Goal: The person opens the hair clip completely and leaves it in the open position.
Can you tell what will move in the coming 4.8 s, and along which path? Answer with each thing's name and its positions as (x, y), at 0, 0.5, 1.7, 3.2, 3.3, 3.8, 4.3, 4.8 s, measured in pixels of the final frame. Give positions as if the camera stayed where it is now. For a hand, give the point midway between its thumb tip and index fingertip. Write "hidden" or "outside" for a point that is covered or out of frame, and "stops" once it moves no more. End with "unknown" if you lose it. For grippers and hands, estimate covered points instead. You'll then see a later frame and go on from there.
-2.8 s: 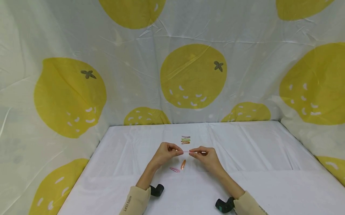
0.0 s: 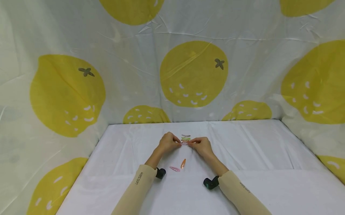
left hand: (177, 145) (178, 144) (173, 150) (178, 164) (178, 164) (178, 164) (176, 164) (178, 161)
right hand: (185, 144) (186, 144) (192, 147) (181, 166) (181, 166) (181, 167) (183, 167) (185, 160)

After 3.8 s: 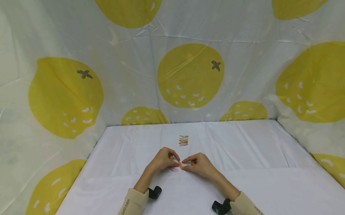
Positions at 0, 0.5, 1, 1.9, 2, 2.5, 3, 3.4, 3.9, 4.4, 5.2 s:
orange snap hair clip: (181, 165) (182, 164) (183, 159) (183, 153) stops
left hand: (176, 164) (174, 164) (176, 161) (177, 155) (177, 155) stops
right hand: (179, 167) (180, 166) (183, 160) (182, 155) (183, 155) (184, 154) stops

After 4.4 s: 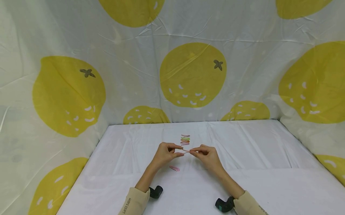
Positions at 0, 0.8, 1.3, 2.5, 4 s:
left hand: (180, 153) (179, 151) (177, 149) (176, 147) (174, 166)
right hand: (187, 153) (186, 152) (184, 147) (185, 146) (180, 167)

